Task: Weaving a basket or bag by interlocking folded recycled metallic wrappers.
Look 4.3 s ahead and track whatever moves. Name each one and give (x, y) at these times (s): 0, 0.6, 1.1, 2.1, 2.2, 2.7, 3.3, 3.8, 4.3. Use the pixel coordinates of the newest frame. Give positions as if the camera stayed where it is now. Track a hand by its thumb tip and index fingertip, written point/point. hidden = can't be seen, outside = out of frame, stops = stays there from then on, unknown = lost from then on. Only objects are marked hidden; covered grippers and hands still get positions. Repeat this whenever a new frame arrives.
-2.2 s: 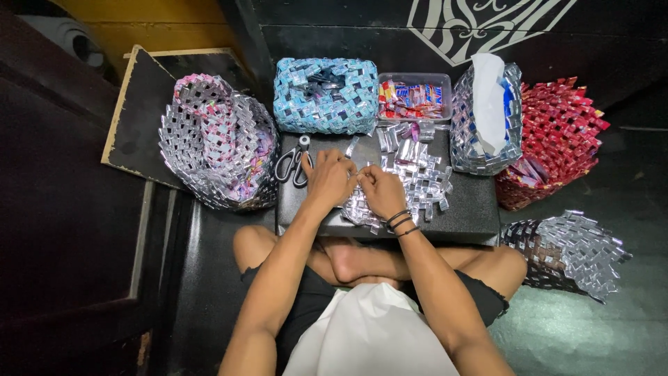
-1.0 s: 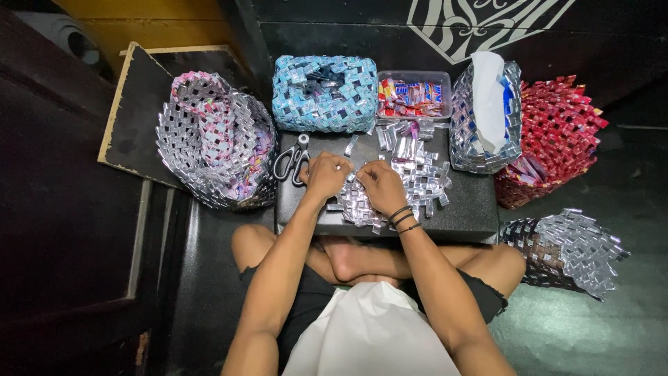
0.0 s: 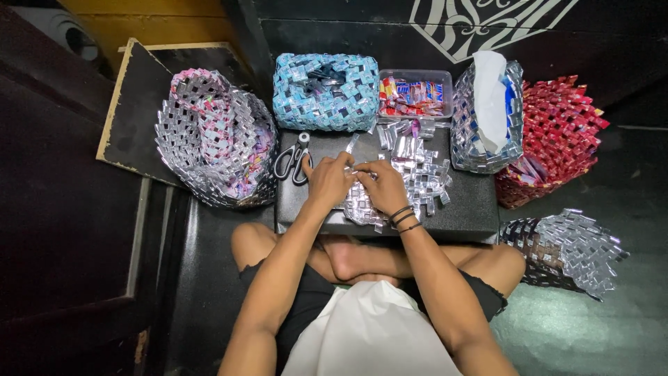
left hand: (353, 177)/(349, 164) (353, 177)/(352, 168) (352, 177)/(350, 167) (359, 162)/(359, 160) (360, 163)/(355, 158) (353, 175)/(353, 170) stops
right hand: (360, 176)/(357, 170) (360, 172)/(359, 175) (361, 172)/(360, 172) (363, 171)/(361, 171) (364, 172)/(360, 170) (366, 169)/(363, 170) stops

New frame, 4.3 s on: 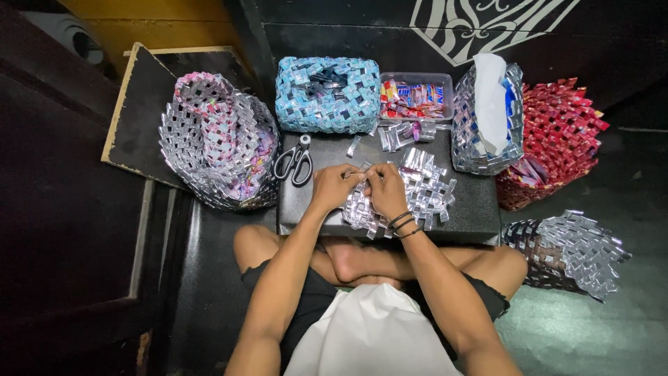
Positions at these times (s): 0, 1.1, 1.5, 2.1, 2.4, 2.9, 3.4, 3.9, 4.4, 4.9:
woven silver wrapper panel: (400, 193) (383, 197) (384, 197) stops
folded silver wrapper strip: (354, 146) (347, 150) (350, 155) (351, 168) (351, 170) (353, 180) (362, 173) (355, 176) stops
left hand: (360, 179)/(359, 175) (346, 183)/(345, 179) (347, 183)/(346, 180) (346, 181)/(339, 171) (346, 181)/(341, 170) (347, 181)/(346, 173) (348, 181)/(346, 174) (348, 181)/(347, 175) stops
right hand: (373, 171)/(370, 176) (362, 148)/(351, 147) (358, 153)/(358, 150) (360, 167)/(359, 166) (358, 173)/(357, 167) (358, 185)/(359, 180) (369, 174)/(372, 171) (364, 179)/(363, 175) (360, 185)/(363, 180) (364, 177)/(362, 177)

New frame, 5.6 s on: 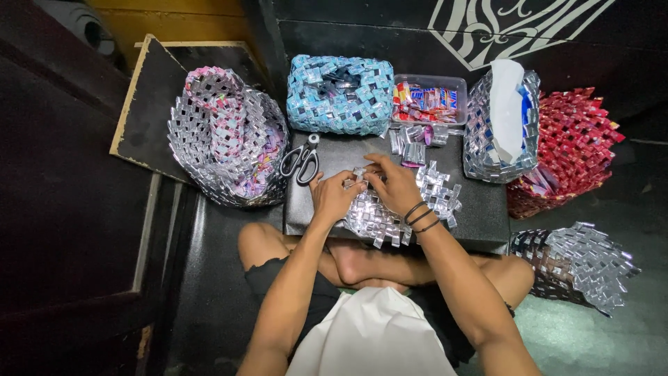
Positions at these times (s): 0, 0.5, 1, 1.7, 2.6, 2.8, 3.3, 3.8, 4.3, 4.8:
right hand: (366, 176)/(366, 157) (366, 183)/(364, 157) (361, 179)/(367, 161) (370, 185)/(365, 179) stops

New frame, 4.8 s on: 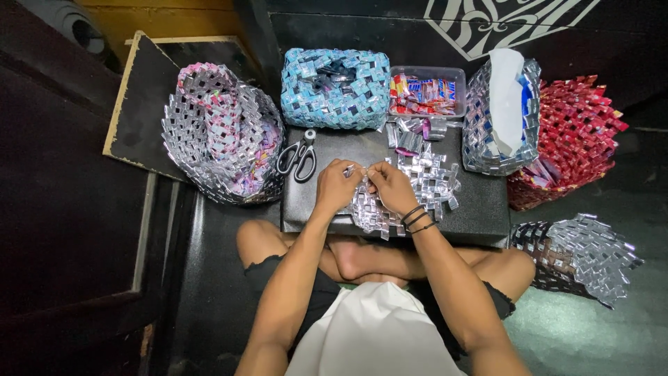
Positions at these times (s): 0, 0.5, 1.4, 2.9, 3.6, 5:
right hand: (371, 174)/(366, 177) (373, 172)/(367, 175) (373, 172)/(368, 174) (369, 178)/(370, 163) (368, 178)/(371, 166) (371, 181)/(376, 175)

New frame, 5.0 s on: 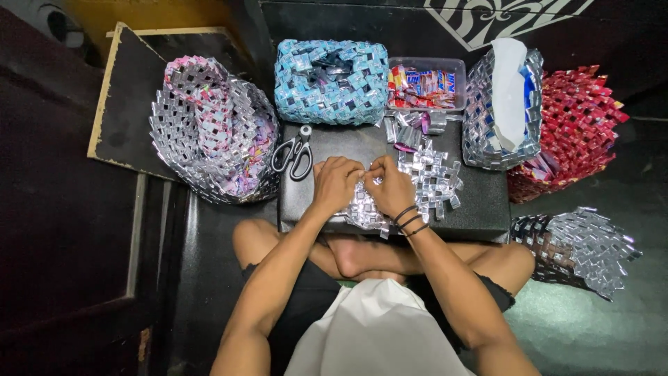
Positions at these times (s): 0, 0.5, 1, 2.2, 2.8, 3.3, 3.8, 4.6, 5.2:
left hand: (361, 173)/(363, 173) (352, 173)/(354, 160) (353, 172)/(359, 171) (358, 175)/(363, 172) (356, 176)/(359, 174) (354, 174)/(357, 172) (356, 175)/(357, 173) (359, 171)/(361, 174) (363, 172)/(363, 175)

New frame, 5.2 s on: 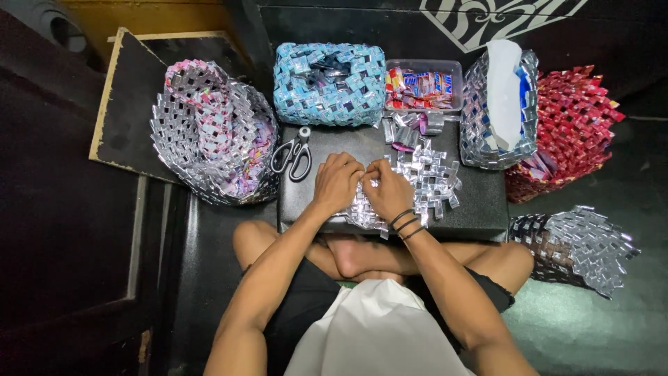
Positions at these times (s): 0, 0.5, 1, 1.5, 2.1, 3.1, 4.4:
folded silver wrapper strip: (362, 174) (358, 171) (357, 170) (345, 153) (345, 153) (351, 164) (350, 158)
left hand: (360, 173)/(361, 176) (358, 169)/(359, 171) (357, 169)/(358, 170) (357, 174)/(359, 170) (355, 174)/(360, 165) (349, 171)/(349, 160) (357, 172)/(358, 173)

